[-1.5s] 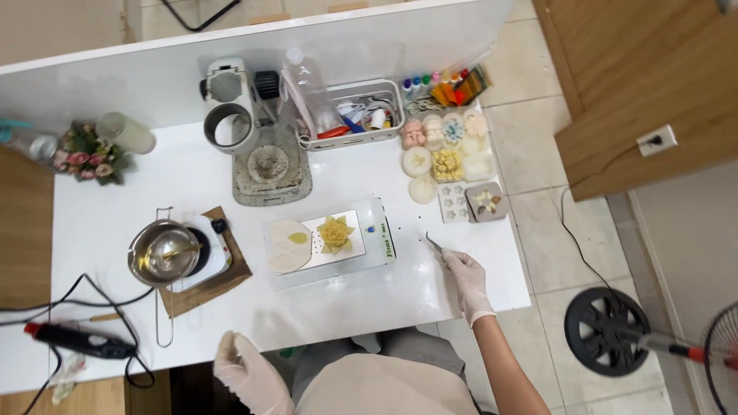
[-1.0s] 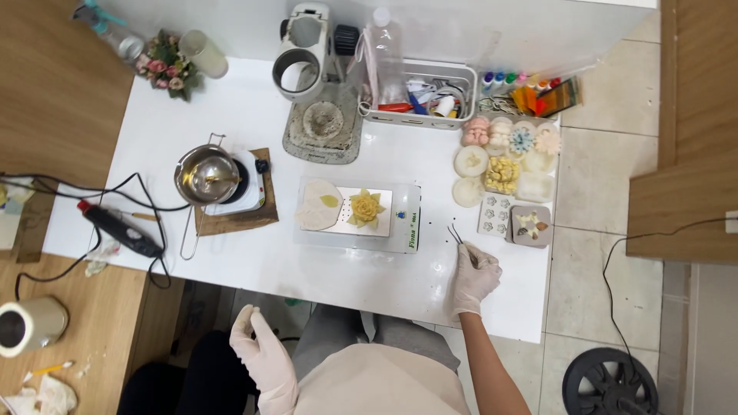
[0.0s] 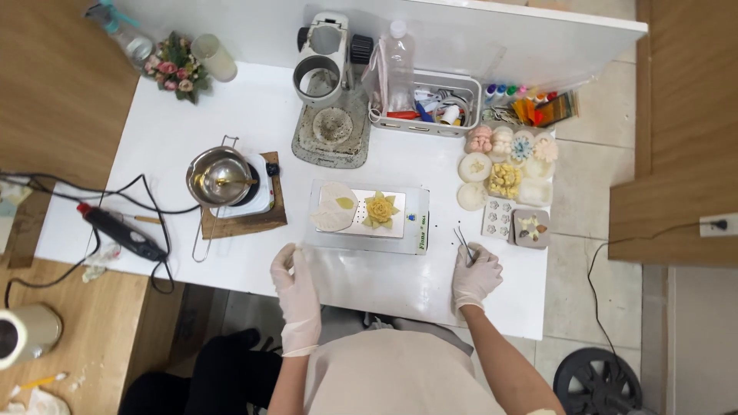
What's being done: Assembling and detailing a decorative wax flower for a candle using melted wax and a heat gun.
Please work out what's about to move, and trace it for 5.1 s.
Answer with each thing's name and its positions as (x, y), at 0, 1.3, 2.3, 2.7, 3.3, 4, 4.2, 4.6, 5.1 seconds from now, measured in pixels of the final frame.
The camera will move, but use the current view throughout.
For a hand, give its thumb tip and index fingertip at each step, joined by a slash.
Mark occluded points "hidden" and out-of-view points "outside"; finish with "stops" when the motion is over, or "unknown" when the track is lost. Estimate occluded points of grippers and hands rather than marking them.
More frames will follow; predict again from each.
left hand: (298, 257)/(291, 248) (293, 222)/(291, 214) (303, 230)/(297, 221) (285, 250)/(279, 241) (255, 258)/(248, 249) (251, 245)/(249, 236) (259, 249)/(258, 238) (302, 259)/(300, 249) (316, 257)/(295, 246)
right hand: (462, 249)/(474, 247) (403, 214)/(422, 193) (416, 191)/(418, 187) (421, 158)/(419, 161) (216, 169)/(230, 166) (218, 151)/(225, 147) (356, 139)/(353, 134) (464, 250)/(478, 236) (459, 243)/(465, 234)

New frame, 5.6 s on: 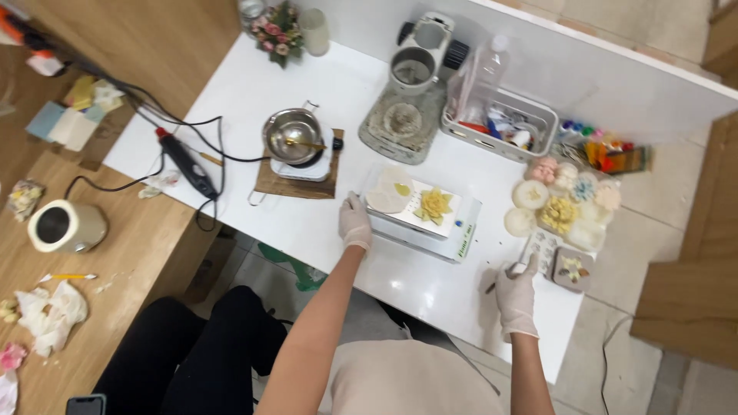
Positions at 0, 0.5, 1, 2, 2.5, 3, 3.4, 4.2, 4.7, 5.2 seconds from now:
metal tweezers: (498, 281) (511, 277) (525, 271) (510, 233) (480, 221) (474, 219) (472, 221) (487, 235) (495, 224) (503, 224)
left hand: (351, 193)/(356, 200) (352, 181)/(362, 197) (366, 206)/(353, 191) (372, 191)/(362, 213) (373, 194)/(362, 212) (373, 192)/(361, 210) (366, 202)/(359, 210) (365, 201)/(358, 212) (372, 189)/(362, 211) (371, 200)/(362, 212)
right hand: (500, 272)/(534, 257) (520, 291)/(510, 275) (521, 265)/(500, 260) (507, 230)/(504, 224) (482, 223)/(481, 215) (477, 220)/(474, 213) (478, 224)/(474, 217) (485, 237)/(482, 231) (494, 223)/(496, 218) (501, 220)/(501, 213)

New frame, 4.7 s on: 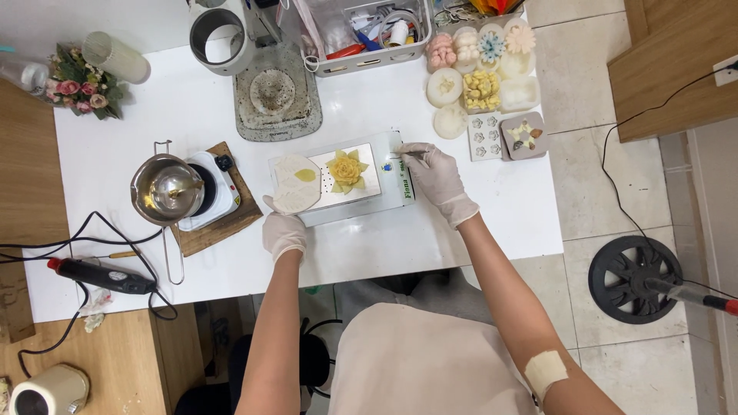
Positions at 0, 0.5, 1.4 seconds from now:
metal tweezers: (412, 153) (418, 149) (498, 209)
right hand: (405, 158)/(405, 151) (409, 151)/(405, 143) (489, 205)/(479, 209)

